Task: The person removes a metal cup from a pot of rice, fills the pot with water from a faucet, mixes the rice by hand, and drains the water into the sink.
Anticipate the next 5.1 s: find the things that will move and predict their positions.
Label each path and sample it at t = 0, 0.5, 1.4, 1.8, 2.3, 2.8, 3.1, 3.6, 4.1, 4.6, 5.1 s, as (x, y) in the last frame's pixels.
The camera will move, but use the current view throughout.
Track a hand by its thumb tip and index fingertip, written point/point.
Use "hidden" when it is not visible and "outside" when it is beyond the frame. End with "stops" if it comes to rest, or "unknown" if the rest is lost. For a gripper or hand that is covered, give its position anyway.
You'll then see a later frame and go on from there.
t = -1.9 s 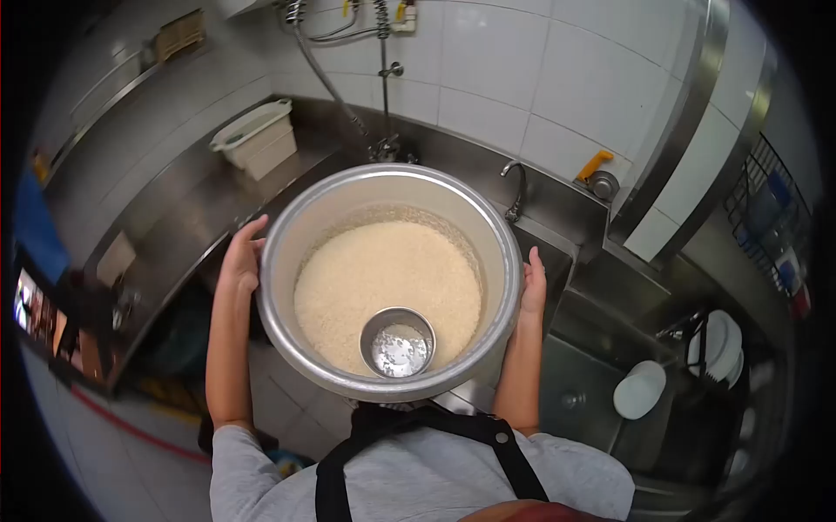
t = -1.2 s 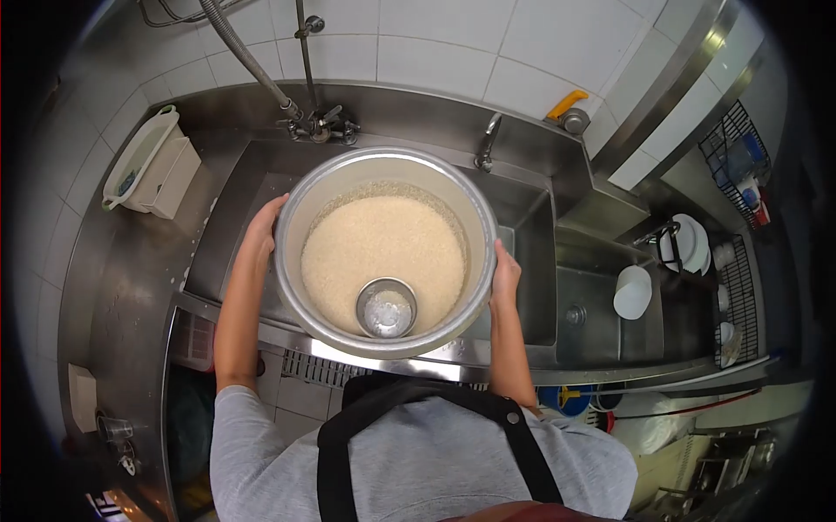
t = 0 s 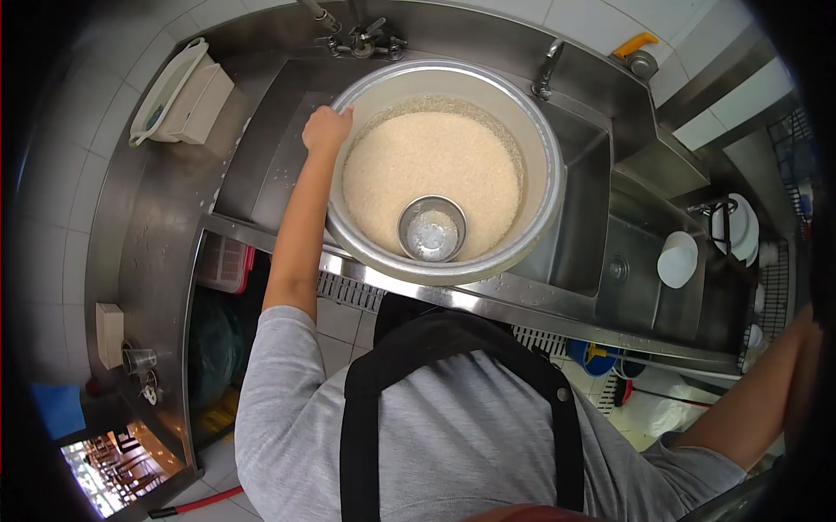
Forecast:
large metal rice pot: (444, 172) (444, 172) (441, 172) (443, 168) (446, 167) (446, 154) (456, 129) stops
small metal cup: (432, 228) (432, 228) (432, 228) (432, 228) (432, 228) (432, 228) (432, 228) (432, 228) (508, 122) (522, 118) (522, 117)
left hand: (352, 109)/(328, 117) (352, 110)/(327, 118) (352, 108)/(329, 118) (350, 108)/(326, 117) (353, 106)/(327, 117) (361, 91)/(335, 100) (384, 62)/(357, 67) (387, 59)/(362, 65) (390, 57)/(367, 62) unknown

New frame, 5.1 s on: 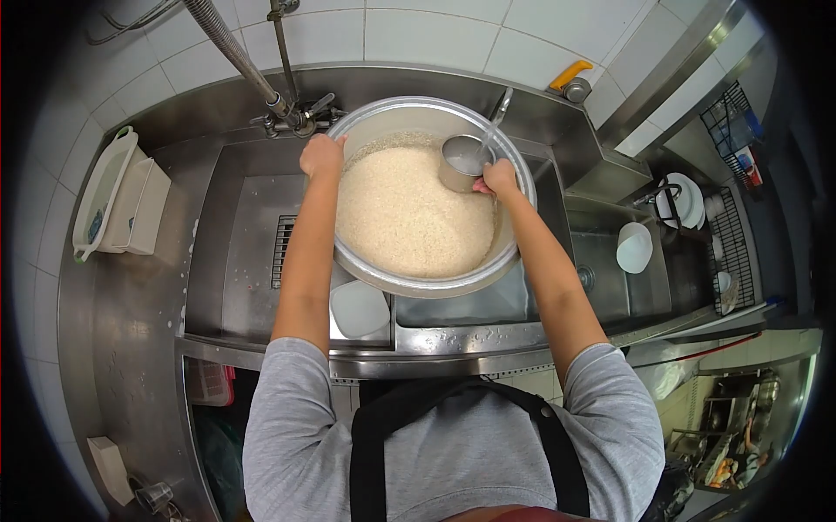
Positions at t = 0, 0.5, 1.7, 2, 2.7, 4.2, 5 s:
small metal cup: (464, 163) (459, 144) (461, 166) (457, 154) (456, 165) (417, 159) (366, 148)
right hand: (485, 164)/(481, 178) (465, 140)/(456, 136) (487, 168)/(478, 173) (479, 164)/(473, 167) (456, 159)/(447, 155) (438, 158)/(450, 155) (498, 170)/(523, 167)

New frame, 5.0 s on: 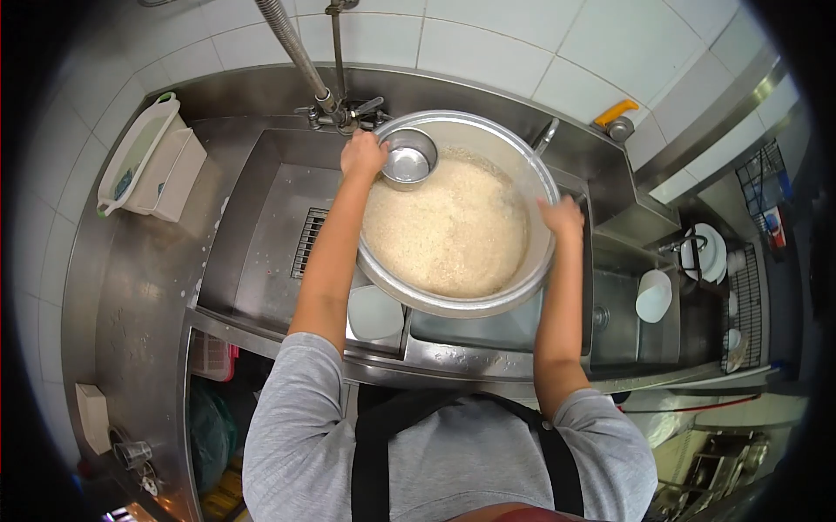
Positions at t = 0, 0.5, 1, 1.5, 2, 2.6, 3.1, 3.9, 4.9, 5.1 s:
small metal cup: (408, 158) (408, 152) (221, 221) (177, 265) (157, 294) stops
left hand: (387, 145)/(375, 145) (383, 142)/(370, 143) (199, 241)/(203, 248) (169, 281)/(176, 286) (150, 307)/(159, 314) (360, 191)/(337, 181) (387, 134)/(367, 142) (390, 132)/(367, 142) (382, 134)/(362, 145) (381, 134)/(360, 146)
right hand: (534, 200)/(558, 201) (551, 234)/(548, 230) (551, 232)/(542, 230) (552, 233)/(543, 230) (553, 234)/(544, 232) (551, 239)/(549, 239) (545, 233)/(564, 218) (447, 242)/(440, 213) (413, 175)/(421, 158) (408, 189)/(407, 164)

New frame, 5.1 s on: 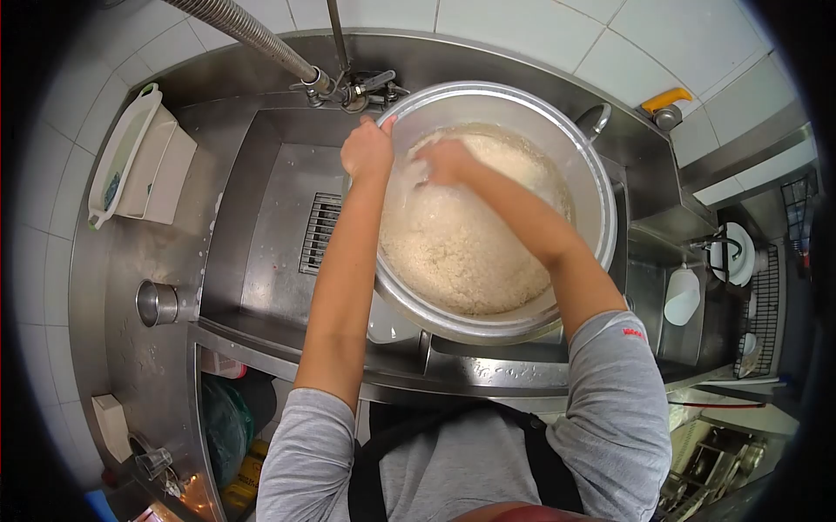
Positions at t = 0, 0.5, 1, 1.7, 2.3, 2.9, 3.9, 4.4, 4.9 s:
left hand: (394, 117)/(368, 131) (395, 110)/(368, 120) (407, 104)/(378, 109) (405, 103)/(376, 110) (400, 107)/(372, 118) (398, 106)/(369, 116) (410, 101)/(379, 111) stops
right hand: (429, 180)/(426, 148) (510, 221)/(515, 185) (533, 211)/(530, 191) (448, 269)/(421, 233) (475, 216)/(489, 187) (401, 194)/(392, 166) (497, 249)/(479, 214) (527, 192)/(537, 193) (547, 148)/(540, 152)

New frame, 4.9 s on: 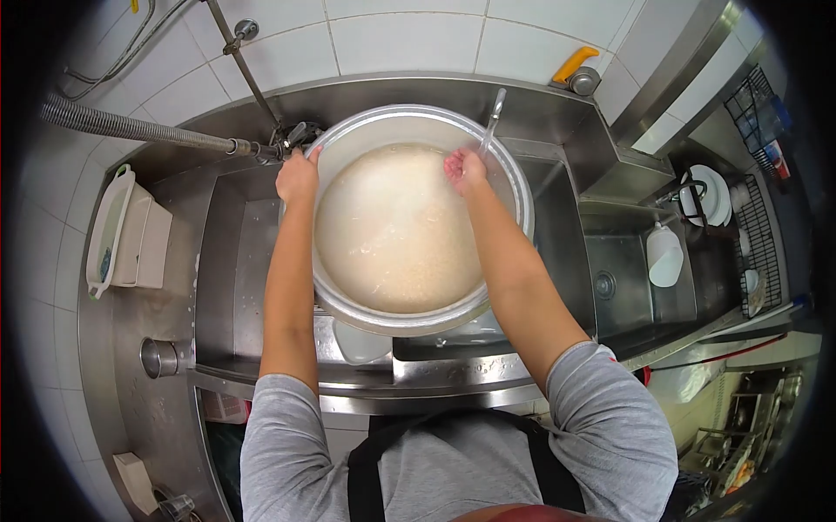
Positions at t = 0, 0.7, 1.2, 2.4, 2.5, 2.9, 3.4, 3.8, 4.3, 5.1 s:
large metal rice pot: (417, 219) (413, 219) (413, 221) (408, 277) stops
small metal faucet handle: hidden hidden (506, 141) (485, 144) stops
left hand: (319, 146)/(298, 158) (319, 147)/(298, 157) (317, 149)/(296, 158) (315, 184)/(294, 194) (313, 185)/(293, 195) (311, 186)/(293, 196) (308, 189)/(290, 200) (308, 188)/(289, 199) (307, 189)/(290, 200) (312, 185)/(293, 196)
right hand: (463, 149)/(456, 154) (454, 181)/(449, 182) (505, 138)/(512, 142) (515, 255)/(536, 232) (485, 280)/(485, 242) (413, 334)/(396, 320) (410, 240)/(423, 224) (404, 323)/(419, 312) (409, 257)/(410, 234) (412, 305)/(394, 280)

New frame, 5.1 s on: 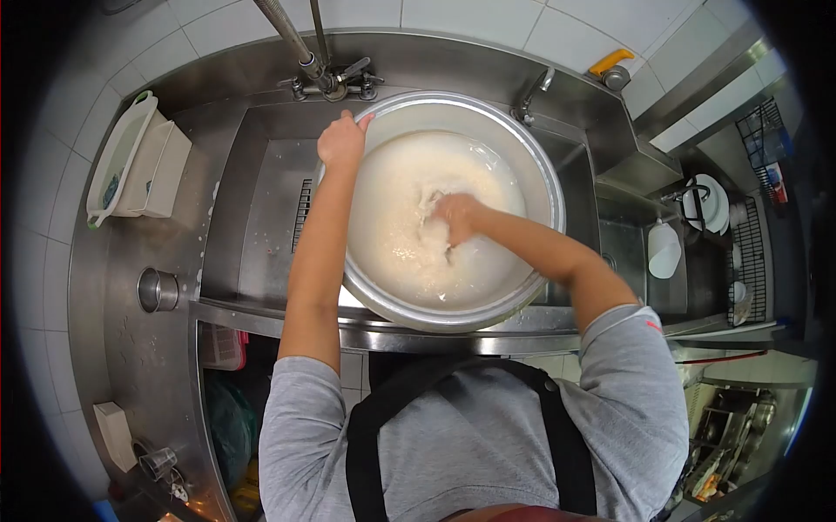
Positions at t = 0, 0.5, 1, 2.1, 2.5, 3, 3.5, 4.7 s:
left hand: (374, 114)/(348, 124) (373, 115)/(347, 125) (376, 114)/(349, 123) (384, 111)/(355, 119) (384, 112)/(354, 120) (382, 112)/(352, 120) (378, 112)/(352, 120) (358, 122)/(343, 126)
right hand: (447, 246)/(430, 221) (436, 237)/(421, 214) (460, 196)/(469, 192) (466, 192)/(452, 174) (476, 189)/(472, 165) (463, 228)/(479, 183) (442, 222)/(454, 181) (533, 274)/(527, 268)

